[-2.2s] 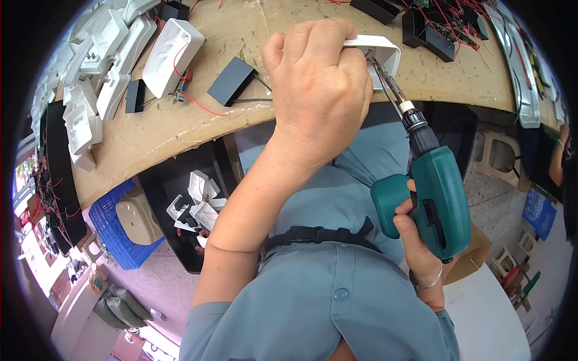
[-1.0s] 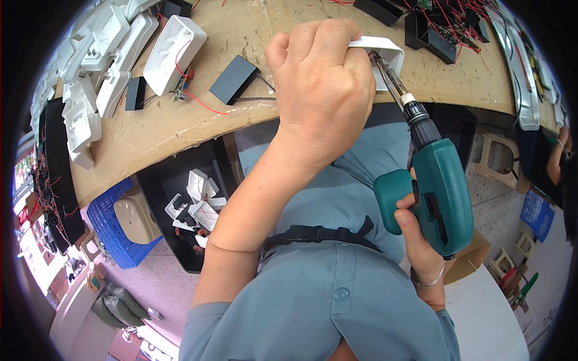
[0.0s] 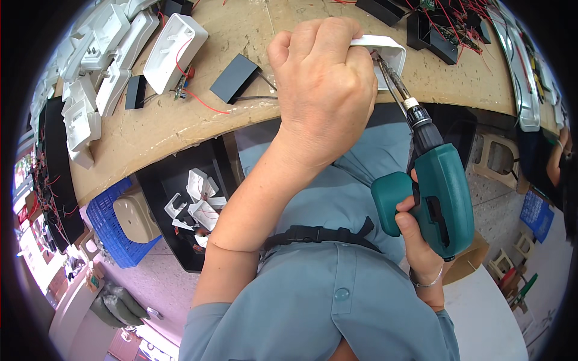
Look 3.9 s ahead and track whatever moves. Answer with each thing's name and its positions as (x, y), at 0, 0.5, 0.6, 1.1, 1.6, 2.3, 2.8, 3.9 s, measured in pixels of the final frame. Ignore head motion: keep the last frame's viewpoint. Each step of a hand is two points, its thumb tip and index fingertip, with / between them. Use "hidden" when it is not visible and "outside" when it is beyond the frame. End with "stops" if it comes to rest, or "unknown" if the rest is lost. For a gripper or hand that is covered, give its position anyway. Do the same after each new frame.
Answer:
green soldering gun: (442, 191) (442, 188) (443, 188) (446, 206) (464, 223) (462, 220) (463, 221) (473, 225)
white plastic housing: (385, 60) (385, 59) (385, 59) (381, 57) (373, 54) (375, 54) (378, 57) (364, 69)
left hand: (358, 66)/(354, 66) (358, 66)/(355, 64) (358, 66)/(354, 63) (358, 64)/(354, 62) (357, 52)/(356, 43) (358, 56)/(355, 44) (353, 59)/(350, 53) (345, 60)/(333, 39)
right hand: (394, 214)/(416, 191) (393, 211)/(417, 187) (393, 210)/(418, 185) (398, 225)/(422, 185) (410, 236)/(438, 193) (412, 233)/(439, 190) (412, 235)/(438, 191) (428, 240)/(454, 196)

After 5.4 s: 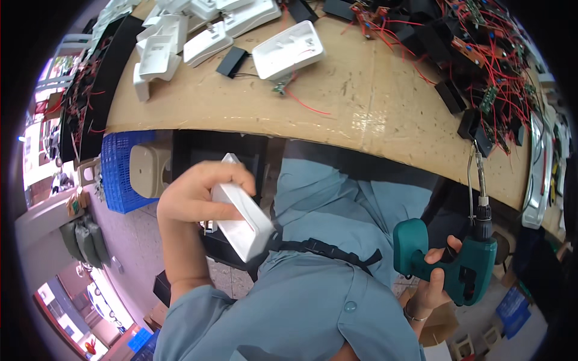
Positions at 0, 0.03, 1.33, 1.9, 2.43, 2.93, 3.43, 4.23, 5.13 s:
green soldering gun: (470, 264) (469, 263) (462, 257) (470, 267) (468, 261) (480, 242) (468, 184) (475, 192) (483, 245)
white plastic housing: (242, 219) (235, 218) (234, 202) (234, 202) (234, 202) (234, 202) (234, 202) hidden hidden
white plastic housing: hidden hidden (218, 17) (412, 117) (406, 115) stops
black box with wired circuit board: hidden hidden hidden hidden hidden outside (292, 75) hidden (381, 248)
left hand: (236, 221)/(246, 197) (232, 218)/(238, 195) (211, 8)/outside (401, 116)/(391, 72) outside unknown
right hand: (439, 269)/(466, 240) (438, 269)/(465, 240) (429, 262)/(457, 235) (437, 267)/(465, 242) (436, 264)/(461, 237) (447, 256)/(470, 213) (445, 204)/(457, 146) (459, 228)/(446, 165) (430, 229)/(466, 204)

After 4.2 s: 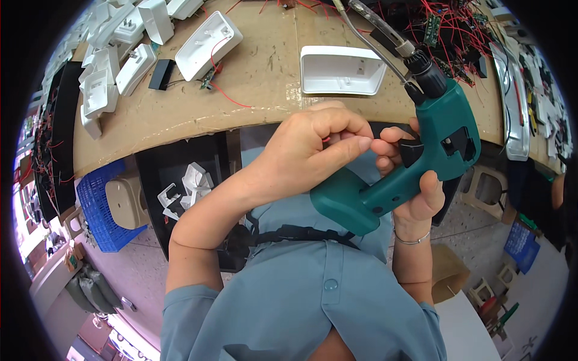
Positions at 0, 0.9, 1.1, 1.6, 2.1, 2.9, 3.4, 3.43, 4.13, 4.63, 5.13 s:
green soldering gun: (443, 134) (468, 190) (473, 193) (439, 228) (428, 212) (426, 194) (428, 189) (428, 189) (428, 191) (427, 193) (432, 203)
white plastic housing: (342, 70) (342, 70) (342, 70) (342, 70) (361, 71) (366, 69) stops
black box with wired circuit board: hidden (349, 217) (350, 199) (352, 155) (351, 116) (356, 119) stops
left hand: (359, 144)/(365, 139) (390, 189)/(386, 197) (374, 194)/(374, 193) (323, 92)/(331, 84) (343, 75)/(340, 73) (343, 77)/(344, 75) (343, 75)/(344, 74) (343, 75)/(344, 74) (345, 78)/(345, 74) (353, 67)/(352, 65) (345, 78)/(344, 74)
right hand: (433, 176)/(403, 113) (402, 185)/(435, 149) (407, 203)/(436, 154) (397, 239)/(418, 206) (384, 230)/(402, 194) (381, 214)/(401, 180) (385, 214)/(400, 188) (385, 214)/(400, 188) (383, 218)/(408, 177) (382, 221)/(406, 178) (387, 227)/(414, 185)

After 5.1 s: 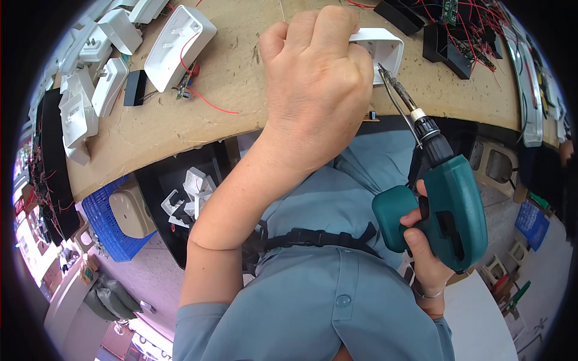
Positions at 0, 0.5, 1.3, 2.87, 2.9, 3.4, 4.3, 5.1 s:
green soldering gun: (453, 206) (455, 203) (458, 198) (473, 223) (473, 223) (479, 203) (484, 173) (486, 168)
white plastic housing: (380, 53) (381, 54) (381, 53) (378, 54) (376, 54) (375, 55) (352, 59) (352, 59)
left hand: (349, 64)/(348, 60) (351, 65)/(350, 62) (355, 61)/(351, 58) (358, 63)/(354, 60) (361, 56)/(356, 55) (346, 71)/(345, 67) (376, 122)/(374, 93) (374, 115)/(372, 86)

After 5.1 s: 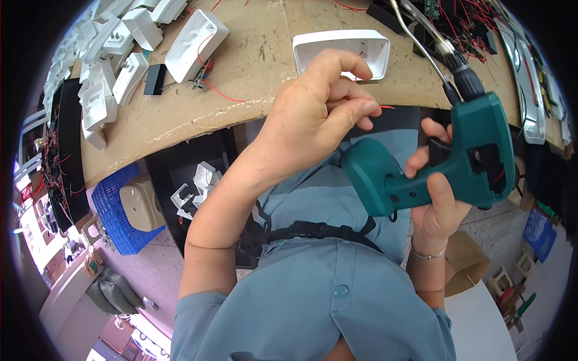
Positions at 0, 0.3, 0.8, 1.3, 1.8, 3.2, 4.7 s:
green soldering gun: (477, 150) (462, 125) (480, 137) (468, 151) (486, 170) (456, 180) (456, 189)
white plastic housing: (341, 52) (341, 52) (341, 52) (354, 67) (366, 65) (376, 63) (378, 63)
left hand: (365, 104)/(362, 78) (373, 134)/(376, 110) (376, 147)/(383, 140) (337, 76)/(342, 67) (354, 72)/(349, 70) (361, 46)/(372, 43) (355, 72)/(346, 76)
right hand: (434, 173)/(448, 118) (403, 150)/(435, 101) (407, 150)/(444, 107) (412, 177)/(432, 108) (434, 189)/(452, 127) (418, 195)/(438, 166) (415, 202)/(438, 171)

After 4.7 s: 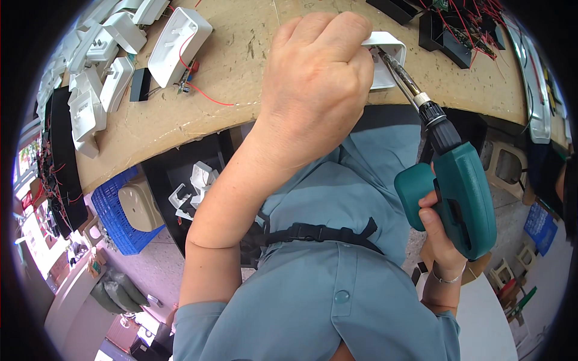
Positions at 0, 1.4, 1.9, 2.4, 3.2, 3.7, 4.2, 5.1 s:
green soldering gun: (462, 194) (473, 222) (489, 227) (486, 215) (486, 199) (451, 99) (452, 84) (448, 84)
white plastic housing: (383, 59) (379, 58) (327, 115) (194, 193) hidden hidden hidden hidden
white plastic housing: (180, 47) (180, 47) (180, 47) (180, 47) (236, 43) (343, 50) (334, 57) (334, 55)
black box with wired circuit board: (140, 84) (140, 84) (140, 84) (140, 84) (140, 84) (140, 84) (215, 71) (227, 94)
left hand: (356, 68)/(346, 72) (363, 49)/(367, 45) (304, 120)/(301, 115) (193, 196)/(188, 188) (224, 30)/(226, 15) (302, 66)/(310, 44) (322, 139)/(335, 127) (336, 78)/(334, 68)
right hand: (419, 207)/(444, 175) (424, 230)/(450, 189) (445, 232)/(473, 188) (447, 224)/(476, 179) (443, 211)/(472, 160) (436, 135)/(411, 71) (444, 123)/(410, 58) (427, 125)/(414, 49)

